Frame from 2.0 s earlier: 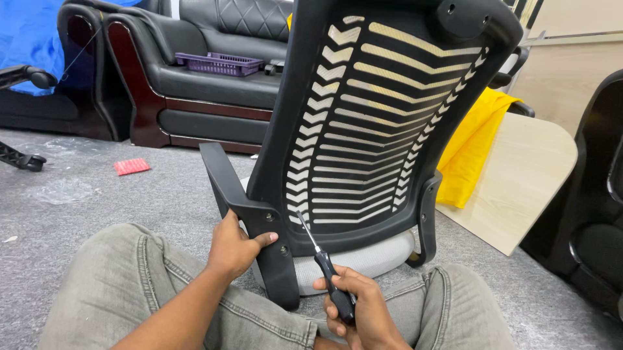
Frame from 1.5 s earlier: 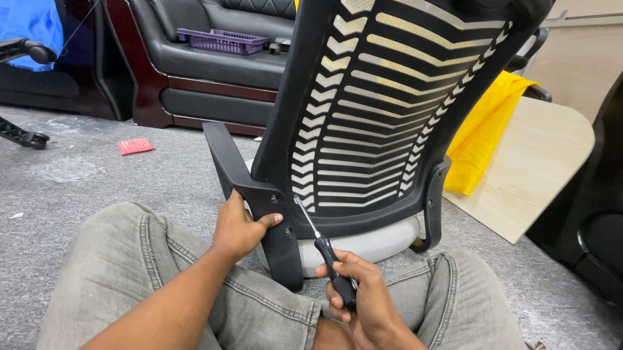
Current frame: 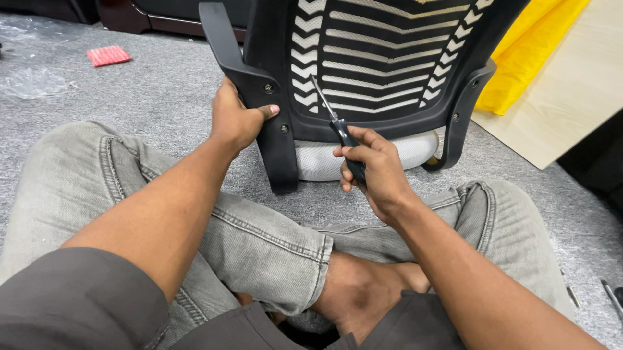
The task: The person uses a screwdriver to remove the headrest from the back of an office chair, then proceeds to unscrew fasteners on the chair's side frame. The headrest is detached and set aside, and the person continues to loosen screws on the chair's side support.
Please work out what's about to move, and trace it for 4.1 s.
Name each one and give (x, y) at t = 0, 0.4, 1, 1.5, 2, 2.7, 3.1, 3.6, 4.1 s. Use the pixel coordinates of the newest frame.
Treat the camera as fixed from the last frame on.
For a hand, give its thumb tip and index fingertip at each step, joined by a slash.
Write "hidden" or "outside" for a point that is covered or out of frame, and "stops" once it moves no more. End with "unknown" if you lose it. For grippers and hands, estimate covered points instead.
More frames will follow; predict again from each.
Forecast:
black-handled screwdriver: (342, 131) (329, 132) (310, 145) (303, 145) (300, 144) (301, 124) (299, 128) (299, 129) (300, 134)
left hand: (275, 110)/(250, 83) (274, 105)/(257, 86) (270, 96)/(251, 84) (272, 96)/(253, 83) (265, 97)/(253, 81) (265, 93)/(254, 83) stops
right hand: (348, 152)/(341, 133) (338, 157)/(332, 133) (334, 154)/(315, 140) (325, 153)/(296, 152) (319, 150)/(295, 145) (316, 126)/(303, 148) (304, 142)/(304, 130) (306, 146)/(302, 142) (313, 129)/(303, 129)

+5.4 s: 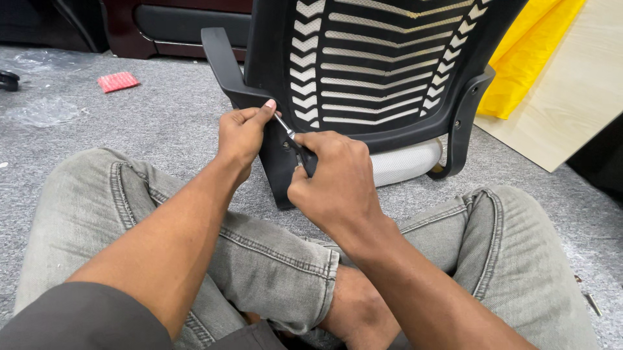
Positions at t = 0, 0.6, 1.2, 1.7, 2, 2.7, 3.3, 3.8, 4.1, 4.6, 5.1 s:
black-handled screwdriver: (300, 148) (292, 163) (300, 149) (298, 150) (300, 154) (298, 154) (302, 151) (298, 148) (304, 143) (298, 150) (297, 146)
right hand: (302, 167)/(298, 135) (297, 164)/(287, 168) (304, 142)/(298, 148) (292, 169)/(298, 140) (301, 151)/(292, 147) (295, 150)/(287, 148) (306, 148)/(293, 142) (298, 166)/(301, 130) (310, 138)/(299, 137) (294, 169)/(297, 149) (296, 166)/(296, 144)

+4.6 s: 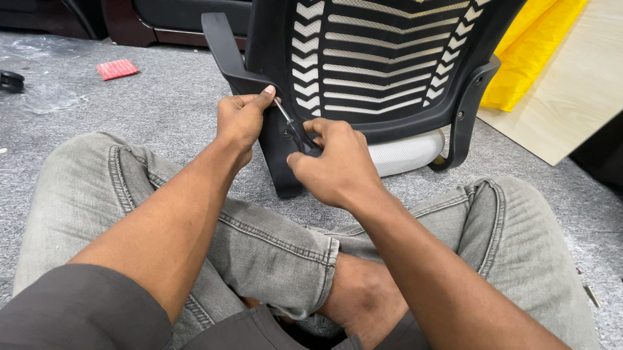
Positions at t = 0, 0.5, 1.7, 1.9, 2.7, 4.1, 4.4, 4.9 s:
right hand: (295, 154)/(298, 135) (297, 150)/(298, 129) (292, 158)/(292, 137) (289, 158)/(289, 134) (299, 149)/(301, 125) (304, 151)/(305, 131) (301, 144)/(314, 122) (299, 148)/(308, 124)

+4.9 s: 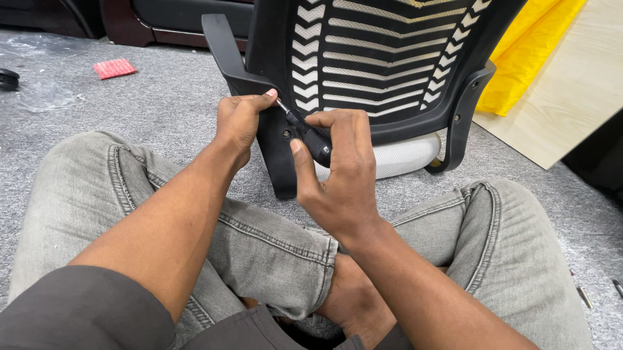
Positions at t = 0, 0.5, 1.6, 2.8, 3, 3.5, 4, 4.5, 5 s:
black-handled screwdriver: (305, 131) (302, 135) (296, 142) (296, 139) (300, 134) stops
right hand: (299, 148)/(309, 125) (299, 157)/(299, 136) (300, 168)/(288, 141) (290, 164)/(289, 137) (289, 154)/(293, 135) (292, 151)/(296, 130) (299, 160)/(299, 136) (300, 161)/(297, 142) (306, 163)/(296, 144)

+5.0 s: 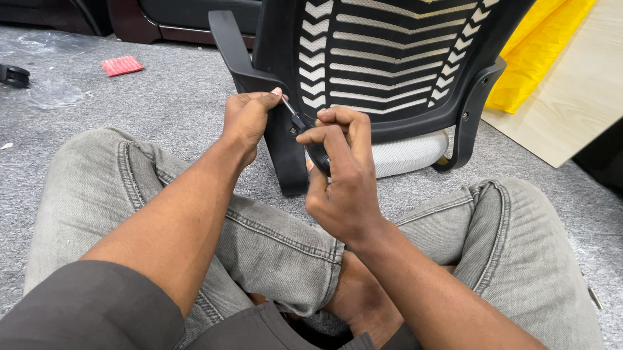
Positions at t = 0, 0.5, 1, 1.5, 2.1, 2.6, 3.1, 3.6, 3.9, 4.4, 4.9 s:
right hand: (314, 160)/(304, 141) (308, 159)/(299, 143) (301, 148)/(311, 132) (301, 156)/(299, 150) (310, 158)/(296, 153) (302, 152)/(300, 143) (299, 150)/(299, 140) (296, 146)/(298, 138) (298, 152)/(296, 140) (306, 152)/(303, 142) (306, 153)/(302, 141)

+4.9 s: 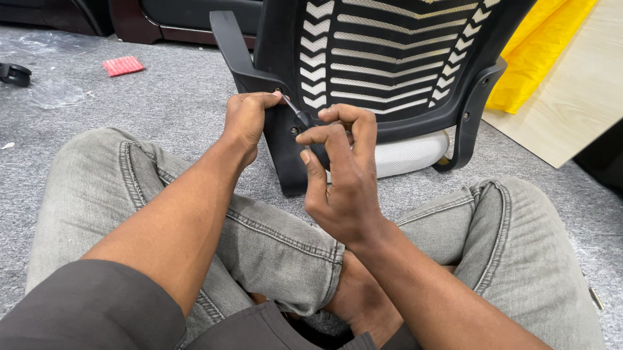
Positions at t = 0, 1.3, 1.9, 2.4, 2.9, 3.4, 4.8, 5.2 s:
right hand: (306, 153)/(303, 141) (304, 152)/(301, 140) (306, 149)/(306, 139) (298, 149)/(298, 130) (306, 154)/(296, 128) (317, 155)/(293, 136) (303, 140)/(322, 107) (311, 141)/(314, 117)

